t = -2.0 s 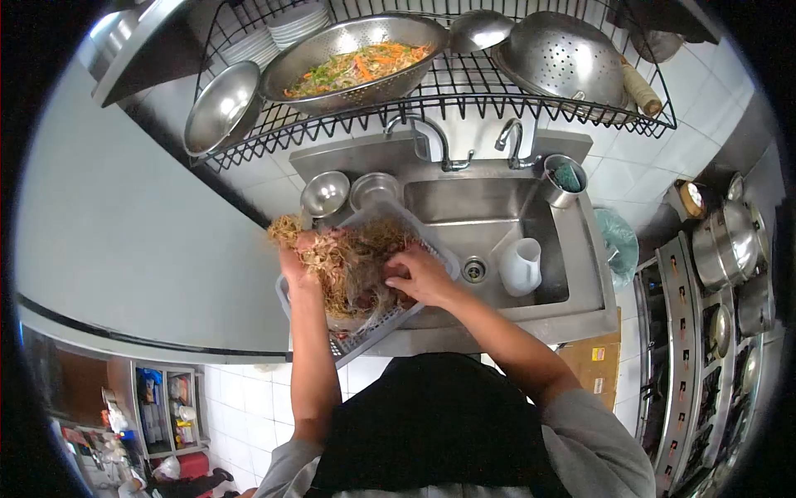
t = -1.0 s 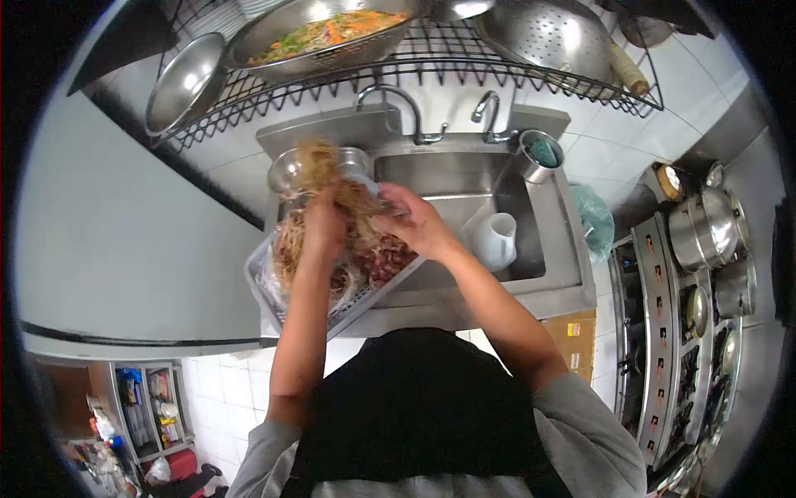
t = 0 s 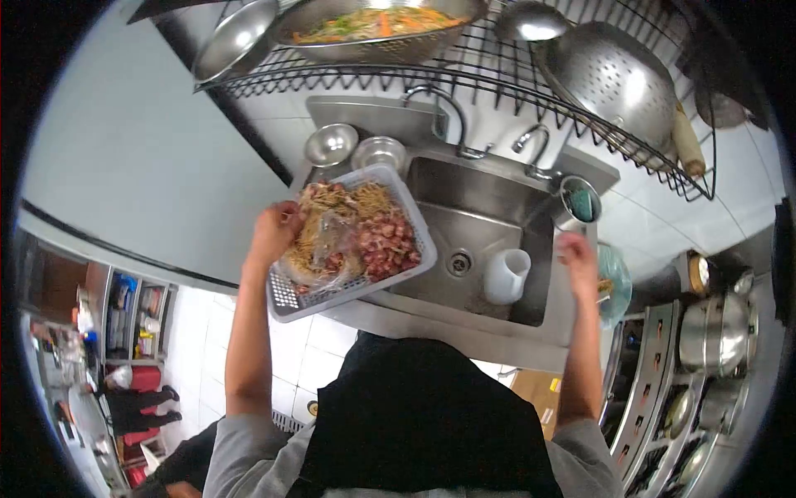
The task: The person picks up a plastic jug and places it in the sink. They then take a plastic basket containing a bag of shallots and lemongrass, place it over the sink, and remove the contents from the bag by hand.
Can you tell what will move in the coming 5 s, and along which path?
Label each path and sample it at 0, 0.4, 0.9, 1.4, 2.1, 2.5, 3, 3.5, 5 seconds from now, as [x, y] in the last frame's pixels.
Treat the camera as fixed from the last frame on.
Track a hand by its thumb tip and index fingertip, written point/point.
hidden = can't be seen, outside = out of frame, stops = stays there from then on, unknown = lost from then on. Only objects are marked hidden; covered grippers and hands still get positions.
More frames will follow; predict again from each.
large shallot bunch with dry stalks: [322, 207] [308, 218] [317, 210] [339, 207] [339, 204] [320, 192] [318, 221] [313, 216] [308, 171]
clear plastic bag of shallots: [320, 253] [322, 252] [314, 258] [321, 252] [304, 261] [296, 266] [306, 271] stops
left hand: [302, 220]/[296, 210] [306, 254]/[289, 223] [295, 212]/[290, 195] [285, 219]/[282, 201] [312, 250]/[300, 205] [279, 231]/[277, 206] [266, 195]/[278, 177] [320, 224]/[318, 196] [298, 126]/[297, 157]
right hand: [562, 246]/[564, 236] [324, 238]/[314, 212] [318, 222]/[315, 185] [339, 199]/[342, 185] [320, 198]/[322, 176] [300, 187]/[304, 170] [302, 222]/[297, 206] [291, 220]/[285, 185] [336, 151]/[341, 153]

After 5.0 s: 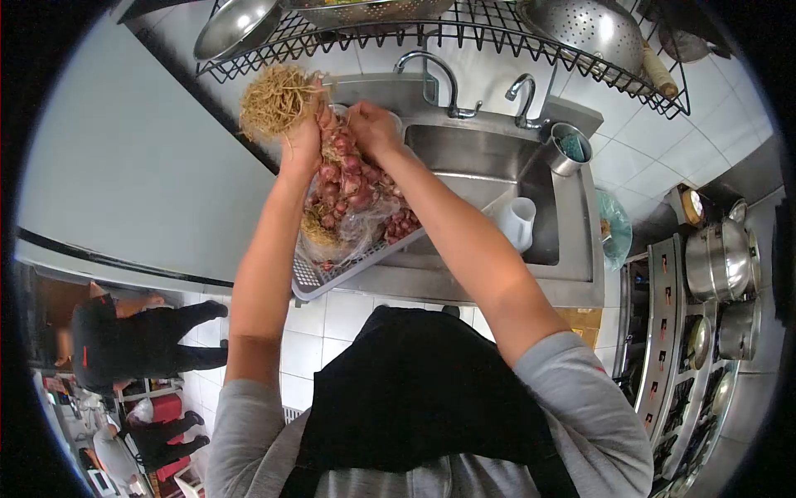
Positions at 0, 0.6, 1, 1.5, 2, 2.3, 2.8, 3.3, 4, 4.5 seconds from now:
large shallot bunch with dry stalks: [317, 139] [314, 206] [298, 195] [317, 179] [325, 194] [309, 197] [323, 172] [338, 182] [320, 174] [333, 182]
left hand: [316, 85]/[316, 113] [315, 185]/[310, 182] [285, 159]/[294, 190] [310, 151]/[323, 174] [322, 170]/[332, 175] [287, 160]/[302, 188] [299, 137]/[308, 173] [337, 145]/[342, 158] [302, 144]/[327, 150] [347, 178]/[340, 177]
right hand: [346, 113]/[348, 117] [327, 166]/[338, 165] [358, 163]/[373, 163] [353, 170]/[358, 164] [344, 159]/[351, 159] [360, 154]/[367, 157] [369, 145]/[345, 158] [369, 149]/[381, 147] [370, 157]/[371, 156] [351, 161]/[364, 165]

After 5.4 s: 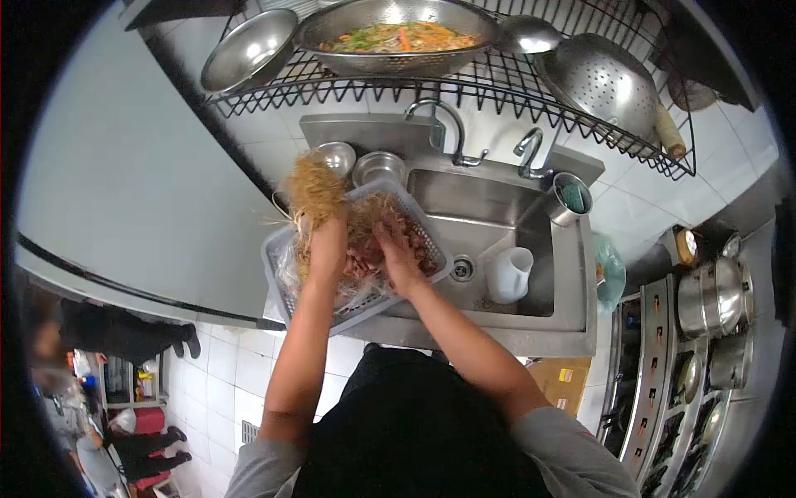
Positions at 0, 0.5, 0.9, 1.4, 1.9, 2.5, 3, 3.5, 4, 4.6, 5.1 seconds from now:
large shallot bunch with dry stalks: [333, 214] [335, 199] [343, 213] [320, 219] [332, 215] [326, 220] [327, 214] [310, 227] [337, 197] [324, 204] [315, 219]
left hand: [339, 202]/[338, 197] [336, 189]/[339, 190] [340, 199]/[340, 204] [304, 198]/[312, 203] [315, 190]/[323, 203] [314, 198]/[323, 209] [307, 193]/[320, 202] [292, 205]/[299, 214] [365, 201]/[359, 189] [348, 191]/[347, 200] [336, 210]/[331, 209]
right hand: [380, 223]/[382, 212] [378, 193]/[371, 196] [373, 188]/[383, 190] [369, 209]/[376, 202] [361, 210]/[357, 203] [376, 186]/[383, 199] [364, 206]/[358, 208] [373, 195]/[385, 203] [395, 202]/[373, 215] [376, 202]/[370, 200] [352, 202]/[366, 203]

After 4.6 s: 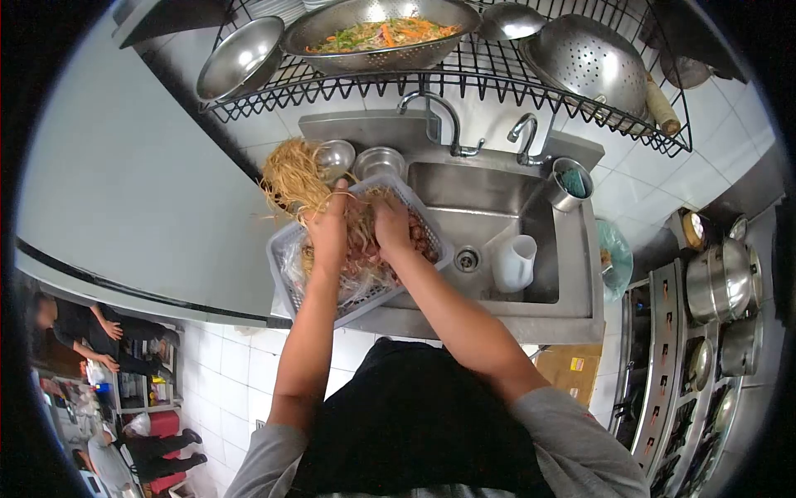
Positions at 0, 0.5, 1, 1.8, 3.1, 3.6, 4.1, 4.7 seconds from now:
large shallot bunch with dry stalks: [321, 199] [315, 215] [307, 226] [314, 216] [323, 214] [308, 216] [320, 231] [337, 231]
left hand: [342, 184]/[342, 193] [332, 204]/[329, 204] [288, 195]/[309, 206] [317, 192]/[333, 196] [305, 186]/[321, 205] [318, 189]/[331, 209] [303, 202]/[318, 200] [307, 197]/[334, 200]
right hand: [372, 195]/[367, 194] [351, 197]/[365, 197] [355, 207]/[357, 198] [349, 193]/[358, 207] [355, 199]/[345, 205] [338, 195]/[349, 202] [359, 176]/[366, 189] [357, 225]/[371, 212]

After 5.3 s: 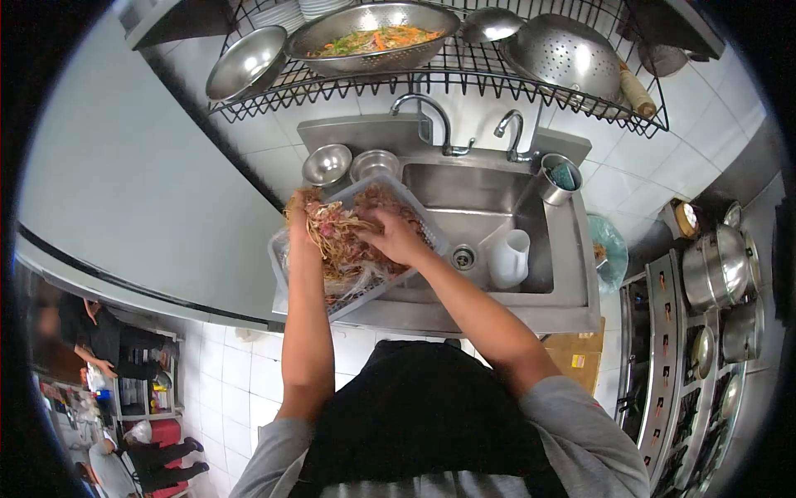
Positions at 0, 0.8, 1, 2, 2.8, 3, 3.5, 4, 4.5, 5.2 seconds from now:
large shallot bunch with dry stalks: [328, 227] [318, 222] [322, 222] [323, 213] [307, 220] [313, 209] [404, 184] [346, 190] [321, 193] [372, 174]
left hand: [296, 192]/[320, 195] [287, 193]/[302, 194] [286, 185]/[301, 187] [311, 177]/[326, 184] [272, 183]/[287, 188] [288, 173]/[312, 181] [417, 158]/[426, 169] [361, 178]/[367, 176] [332, 188]/[330, 186] [373, 174]/[377, 175]
right hand: [361, 234]/[364, 216] [343, 244]/[352, 232] [352, 235]/[368, 223] [361, 222]/[364, 205] [352, 230]/[363, 217] [362, 224]/[371, 206] [450, 197]/[436, 189] [402, 227]/[413, 213] [356, 236]/[365, 223] [382, 206]/[393, 181]

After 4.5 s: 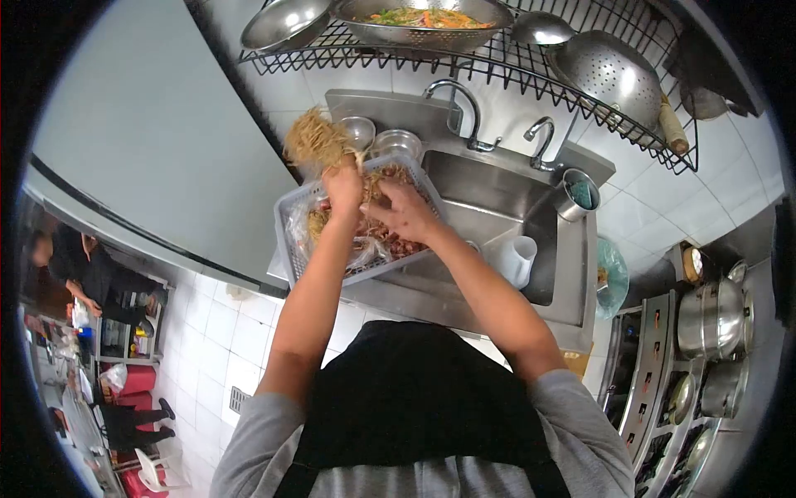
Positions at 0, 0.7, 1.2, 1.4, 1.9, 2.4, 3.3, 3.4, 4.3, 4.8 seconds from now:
large shallot bunch with dry stalks: [338, 162] [394, 152] [595, 275] [641, 279] [603, 258] [603, 258] hidden hidden hidden hidden
small shallot bunch with dry stalks: hidden hidden [386, 180] [393, 179] [393, 180] [382, 173] [380, 154] [374, 148] [351, 157] [329, 146]
left hand: [352, 158]/[350, 156] [397, 151]/[399, 153] [374, 168]/[369, 166] [392, 173]/[379, 176] [405, 187]/[390, 179] [376, 185]/[379, 179] [349, 150]/[352, 145] [345, 150]/[346, 143] [365, 179]/[363, 154] [344, 145]/[359, 142]
right hand: [368, 210]/[379, 198] [400, 185]/[415, 162] [604, 278]/[599, 271] [650, 276]/[641, 274] [564, 216]/[561, 205] [401, 184]/[403, 162] [381, 161]/[376, 159] [380, 156]/[371, 153] [349, 170]/[347, 141] [380, 164]/[381, 165]

